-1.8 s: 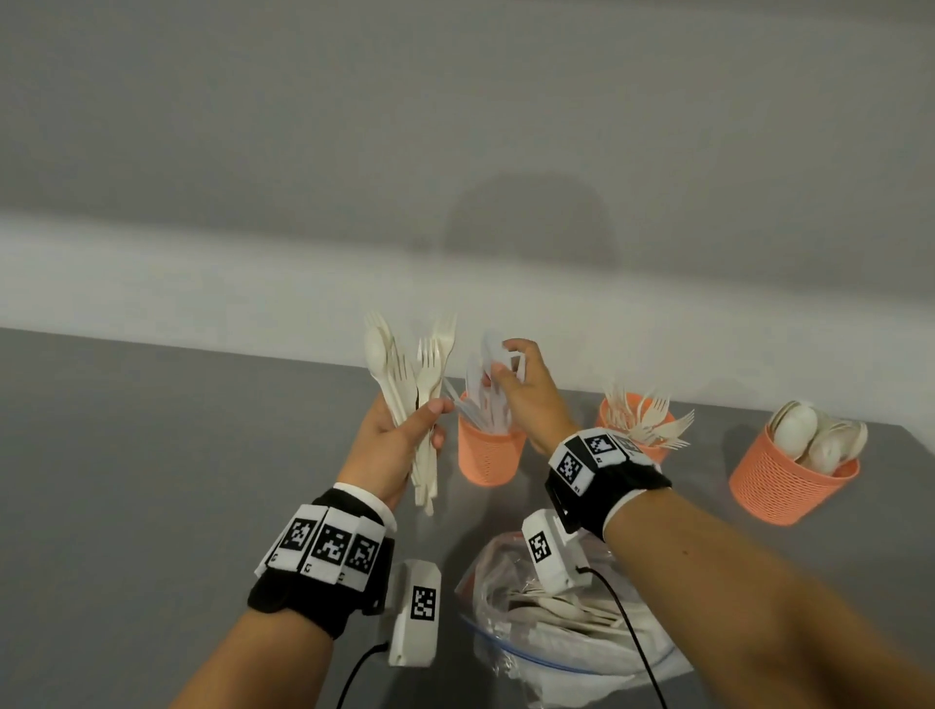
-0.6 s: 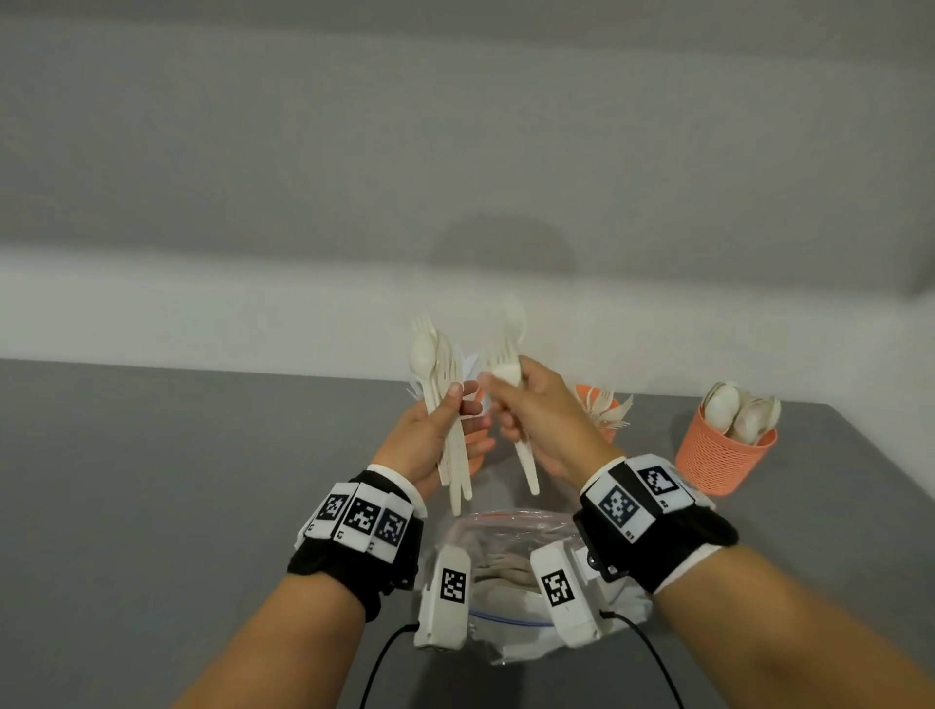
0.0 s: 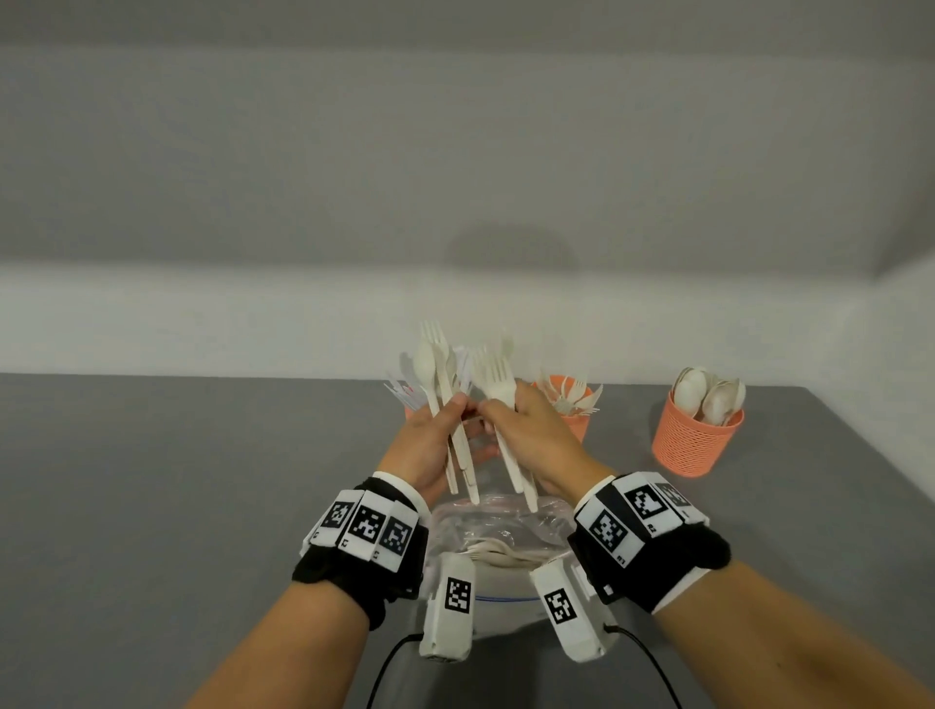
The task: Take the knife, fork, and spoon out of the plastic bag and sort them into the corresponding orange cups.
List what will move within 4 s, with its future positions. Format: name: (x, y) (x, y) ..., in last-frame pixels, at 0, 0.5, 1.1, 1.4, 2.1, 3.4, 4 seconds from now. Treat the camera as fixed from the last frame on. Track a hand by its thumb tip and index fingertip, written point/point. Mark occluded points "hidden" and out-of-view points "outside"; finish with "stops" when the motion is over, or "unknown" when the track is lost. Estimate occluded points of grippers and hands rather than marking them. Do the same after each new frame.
bunch of white forks and spoons: (449, 409) (497, 416) (510, 405) (502, 400) (466, 385) (469, 386) (484, 389)
bunch of white plastic forks: (507, 417) (555, 406) (568, 391) (561, 394) (626, 319) (560, 394) (560, 394)
left hand: (466, 393)/(491, 399) (525, 418)/(533, 440) (520, 372)/(547, 395) (517, 370)/(537, 383) (484, 360)/(489, 373) (484, 358)/(509, 362) (510, 365)/(526, 374)
right hand: (478, 398)/(468, 403) (510, 397)/(518, 406) (529, 370)/(535, 383) (522, 367)/(530, 378) (607, 312)/(607, 302) (536, 343)/(549, 319) (503, 342)/(509, 346)

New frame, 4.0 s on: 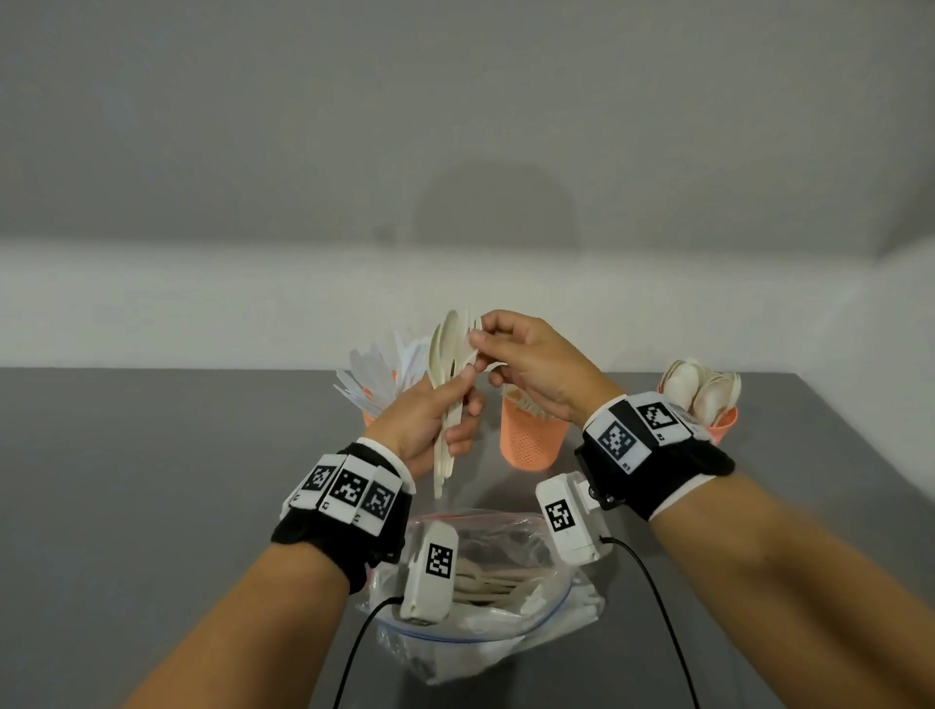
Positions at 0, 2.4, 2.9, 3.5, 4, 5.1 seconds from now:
clear plastic zip bag: (488, 594) (488, 594) (477, 598) (449, 576) (443, 555) (490, 590)
bunch of mixed white cutlery: hidden (476, 567) (471, 559) (462, 558) (463, 538) (510, 478)

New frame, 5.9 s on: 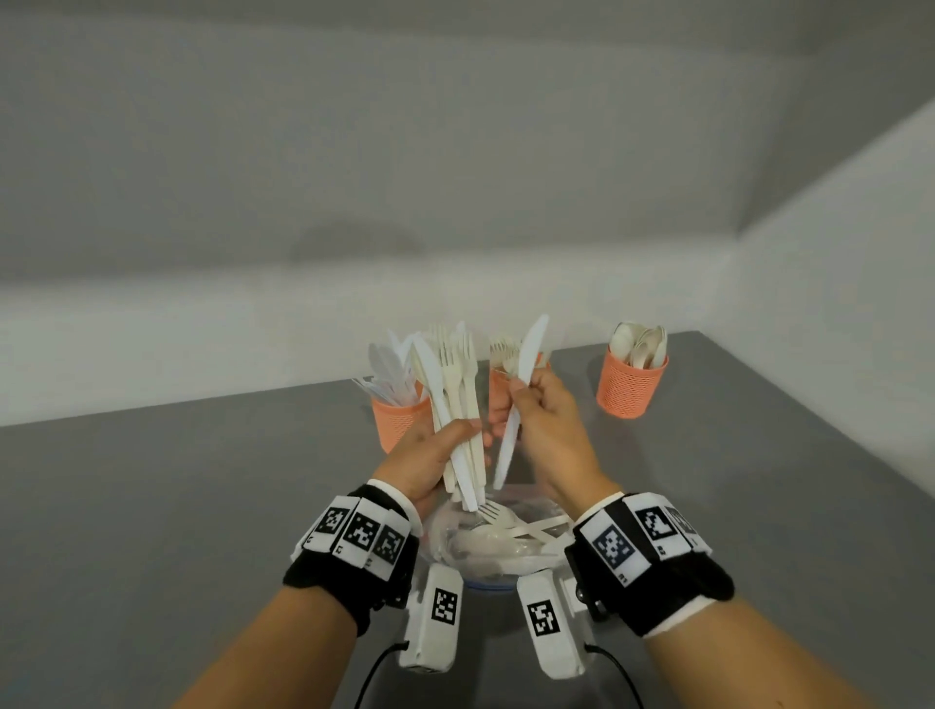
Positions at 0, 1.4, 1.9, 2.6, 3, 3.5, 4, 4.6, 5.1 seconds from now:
bunch of mixed white cutlery: (457, 414) (445, 412) (443, 409) (448, 407) (442, 404) (446, 412) (431, 415) (307, 412) (308, 404)
bunch of white plastic knives: (520, 398) (503, 390) (488, 383) (514, 372) (509, 364) (519, 360) (533, 376) (444, 304) (397, 366)
left hand: (481, 421)/(488, 417) (488, 429)/(491, 434) (480, 423)/(497, 425) (480, 401)/(481, 399) (474, 391)/(477, 392) (485, 418)/(484, 415) (463, 421)/(459, 427) (334, 394)/(333, 394) (333, 380)/(333, 380)
right hand: (512, 379)/(501, 383) (470, 395)/(462, 403) (459, 388)/(469, 402) (487, 369)/(483, 390) (500, 352)/(494, 357) (479, 360)/(490, 375) (488, 341)/(493, 362) (436, 292)/(432, 284) (402, 334)/(395, 350)

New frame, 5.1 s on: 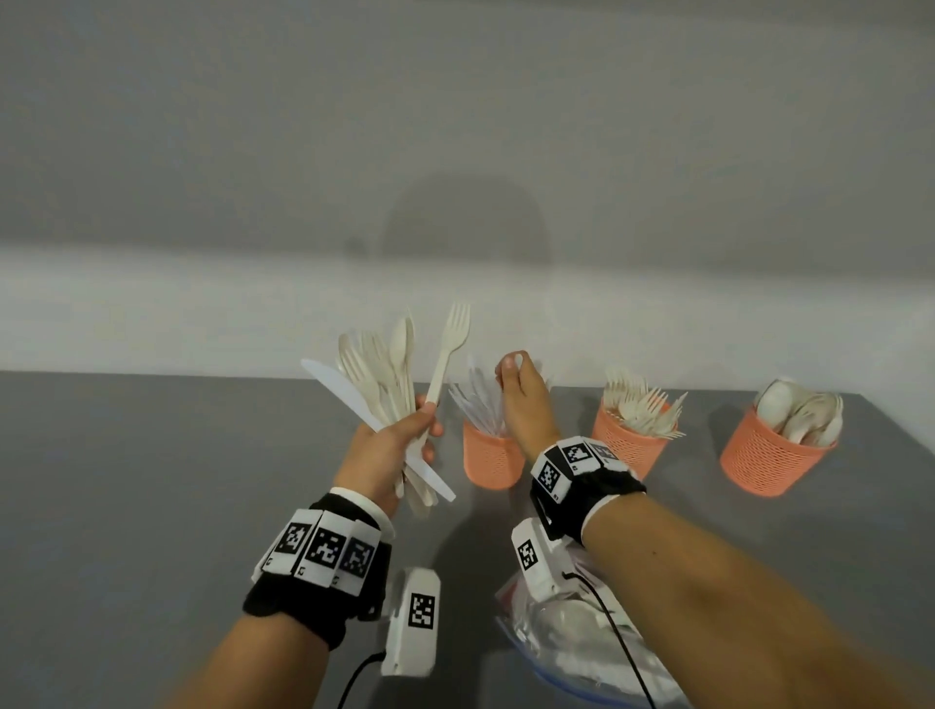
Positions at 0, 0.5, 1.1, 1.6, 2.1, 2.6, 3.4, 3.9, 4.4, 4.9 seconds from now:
bunch of mixed white cutlery: (397, 412) (407, 407) (457, 424) (488, 431) (503, 435) (497, 435) (435, 402) (467, 401) (486, 417) (492, 428)
bunch of white plastic knives: (504, 398) (485, 399) hidden hidden hidden hidden hidden hidden hidden hidden
pair of white plastic knives: hidden hidden (455, 430) (554, 384) (545, 396) (564, 393) (510, 388) hidden hidden hidden
bunch of white plastic forks: hidden hidden hidden hidden hidden hidden hidden (505, 347) (528, 384) (555, 379)
left hand: (433, 404)/(433, 404) (443, 401)/(445, 404) (486, 440)/(489, 441) (513, 404)/(511, 433) (536, 439)/(546, 433) (531, 428)/(545, 432) (453, 395)/(472, 407) (489, 387)/(506, 407) (515, 416)/(534, 423) (521, 398)/(534, 424)
right hand: (511, 357)/(500, 374) (488, 357)/(479, 351) (435, 408)/(451, 407) (535, 349)/(525, 362) (506, 402)/(509, 400) (560, 364)/(547, 368) (499, 379)/(492, 371) (495, 336)/(500, 358) (480, 394)/(499, 394) (542, 357)/(537, 356)

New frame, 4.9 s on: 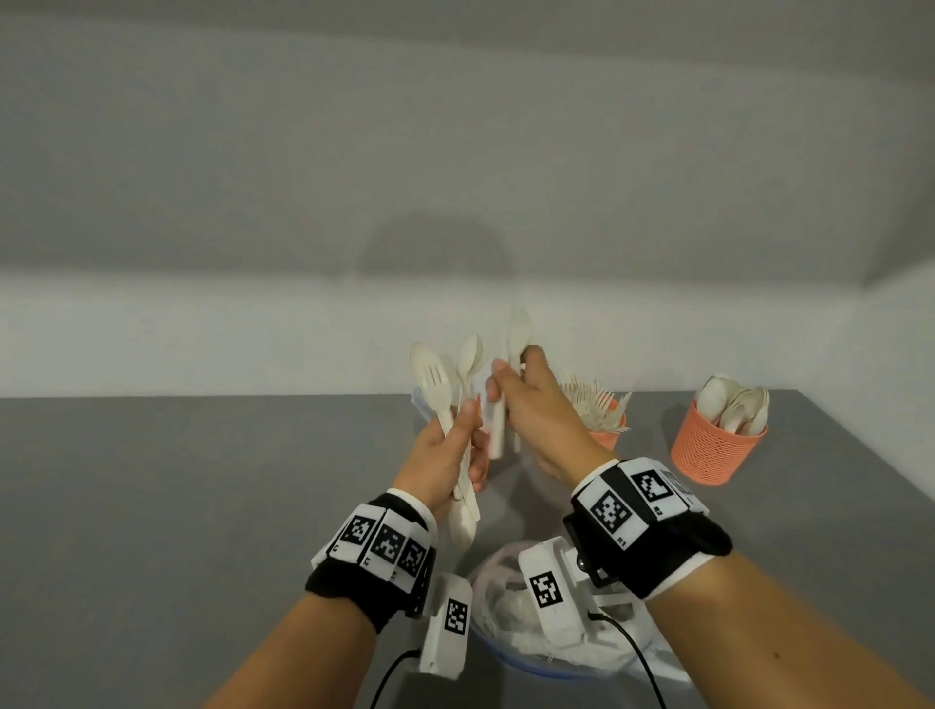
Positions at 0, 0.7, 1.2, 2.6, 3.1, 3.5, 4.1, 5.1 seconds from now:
bunch of mixed white cutlery: (453, 427) (461, 418) (460, 411) (511, 407) (517, 407) (507, 406) (511, 430) (492, 385)
bunch of white plastic forks: (510, 380) (521, 393) (538, 374) (612, 340) (601, 339) (603, 347) (576, 366) (644, 356)
white plastic spoon: hidden hidden hidden hidden hidden hidden (524, 480) (512, 447)
left hand: (478, 398)/(492, 422) (486, 429)/(490, 405) (477, 389)/(486, 419) (529, 403)/(553, 413) (551, 408)/(551, 398) (531, 378)/(541, 402) (513, 373)/(547, 403) (496, 358)/(513, 367)
right hand: (496, 360)/(493, 359) (458, 396)/(464, 401) (506, 351)/(497, 345) (574, 314)/(565, 324) (559, 333)/(545, 338) (569, 338)/(551, 347) (542, 367)/(523, 382) (620, 339)/(615, 346)

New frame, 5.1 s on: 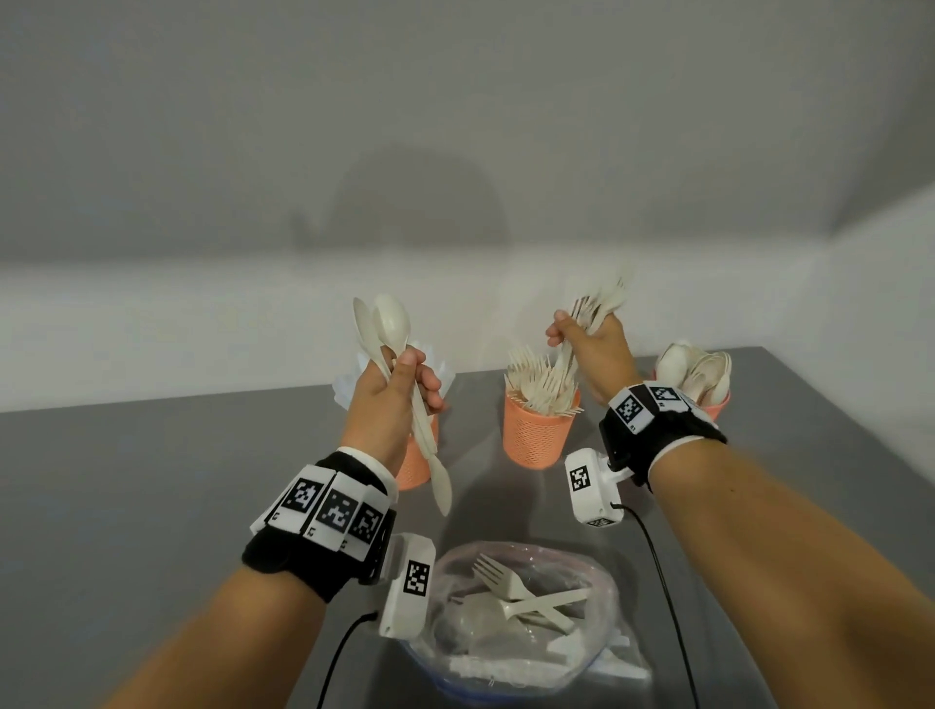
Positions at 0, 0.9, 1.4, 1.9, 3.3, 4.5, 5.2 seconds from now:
clear plastic zip bag: (517, 621) (517, 621) (517, 621) (517, 621) (517, 621) (517, 621) (480, 639)
bunch of mixed white cutlery: (403, 380) (414, 382) (414, 372) (387, 393) hidden (687, 379) (687, 379)
bunch of white plastic forks: (584, 330) (537, 388) stops
white plastic spoon: (430, 450) (450, 449) (455, 444) (518, 427) hidden hidden hidden
small bunch of white cutlery: (519, 602) (519, 602) (519, 602) (519, 602) (519, 602) (519, 602) (497, 591)
left hand: (407, 348)/(426, 357) (422, 348)/(437, 358) (418, 338)/(436, 350) (391, 364)/(416, 369) unknown
right hand: (560, 312)/(556, 320) (549, 346)/(552, 330) (550, 327)/(561, 301) (546, 418)/(537, 419) unknown

